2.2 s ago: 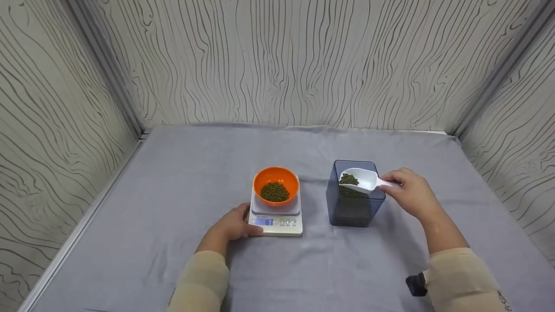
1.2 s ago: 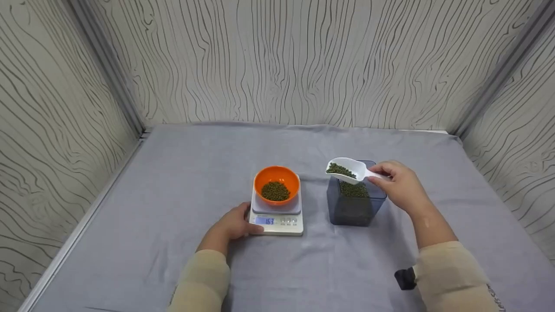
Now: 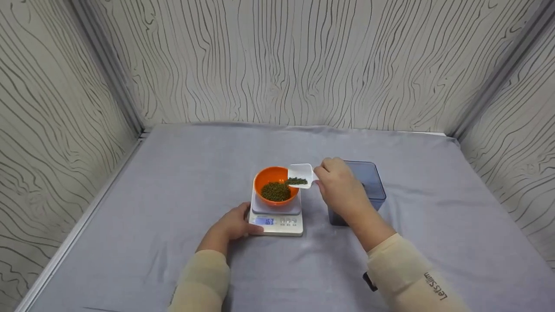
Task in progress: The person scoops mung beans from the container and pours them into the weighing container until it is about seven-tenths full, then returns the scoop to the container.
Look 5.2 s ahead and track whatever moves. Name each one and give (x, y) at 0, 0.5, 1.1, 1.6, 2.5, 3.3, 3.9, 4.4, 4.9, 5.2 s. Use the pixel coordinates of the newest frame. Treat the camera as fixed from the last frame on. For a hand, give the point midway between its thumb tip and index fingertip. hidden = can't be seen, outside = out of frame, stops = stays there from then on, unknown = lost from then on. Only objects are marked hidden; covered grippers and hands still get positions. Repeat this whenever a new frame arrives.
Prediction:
white plastic scoop: (303, 176) (300, 178) (324, 162) (370, 157) (364, 190) (354, 195) (352, 190) (359, 183) (365, 183) (367, 182)
right hand: (323, 185) (324, 183) (346, 173) (393, 170) (382, 191) (371, 199) (370, 195) (377, 190) (384, 191) (388, 192)

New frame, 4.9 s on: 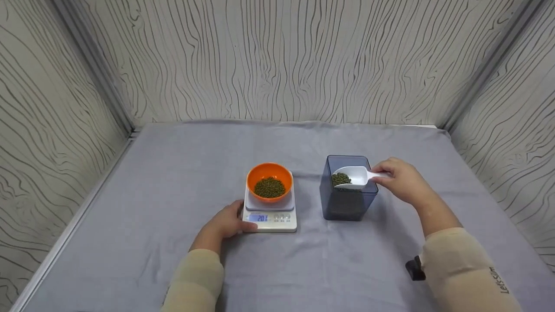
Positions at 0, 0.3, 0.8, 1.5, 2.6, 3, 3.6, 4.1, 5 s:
white plastic scoop: (357, 177) (359, 176) (360, 173) (324, 168) (295, 173) (292, 173) (318, 157) (353, 153) (349, 180)
right hand: (377, 184) (380, 185) (380, 183) (347, 177) (314, 180) (313, 178) (342, 166) (376, 162) (368, 185)

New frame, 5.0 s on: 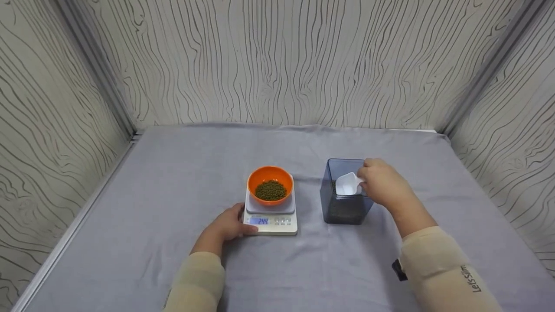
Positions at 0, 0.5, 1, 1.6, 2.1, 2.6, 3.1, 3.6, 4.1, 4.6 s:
white plastic scoop: (349, 184) (345, 188) (343, 189) (346, 188) (352, 186) (357, 183) (361, 181) (354, 174) (323, 175) (303, 173)
right hand: (368, 189) (361, 193) (359, 194) (364, 193) (371, 193) (378, 191) (383, 191) (377, 183) (345, 182) (322, 181)

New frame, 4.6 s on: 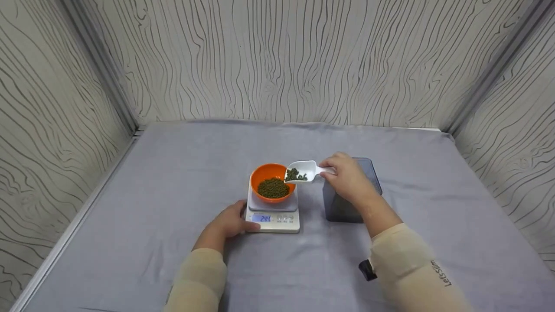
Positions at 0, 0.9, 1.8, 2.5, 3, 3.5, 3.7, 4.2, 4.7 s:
white plastic scoop: (306, 171) (290, 175) (336, 159) (359, 181) (354, 190) (350, 190) stops
right hand: (326, 179) (310, 181) (359, 168) (379, 186) (371, 194) stops

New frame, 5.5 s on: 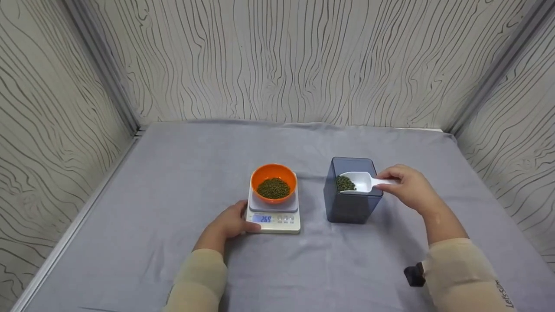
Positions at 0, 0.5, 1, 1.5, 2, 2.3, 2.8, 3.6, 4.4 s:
white plastic scoop: (362, 182) (364, 180) (367, 177) (360, 175) (329, 170) (310, 169) (297, 171) (286, 173) (325, 161)
right hand: (381, 191) (386, 189) (389, 188) (382, 186) (353, 178) (334, 179) (317, 179) (307, 180) (349, 168)

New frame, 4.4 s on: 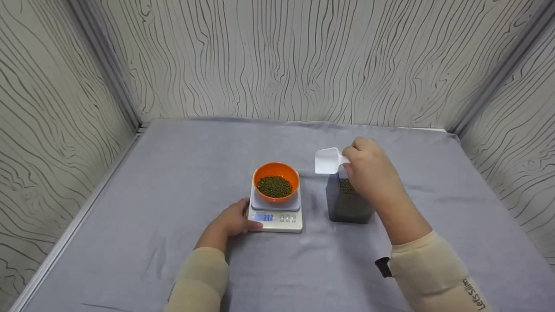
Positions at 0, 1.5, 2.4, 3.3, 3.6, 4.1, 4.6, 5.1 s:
white plastic scoop: (329, 160) (361, 192) (351, 190) (358, 183) (362, 183) (365, 183) (366, 180) (369, 177)
right hand: (352, 167) (373, 190) (367, 193) (377, 191) (383, 193) (387, 193) (389, 192) (392, 190)

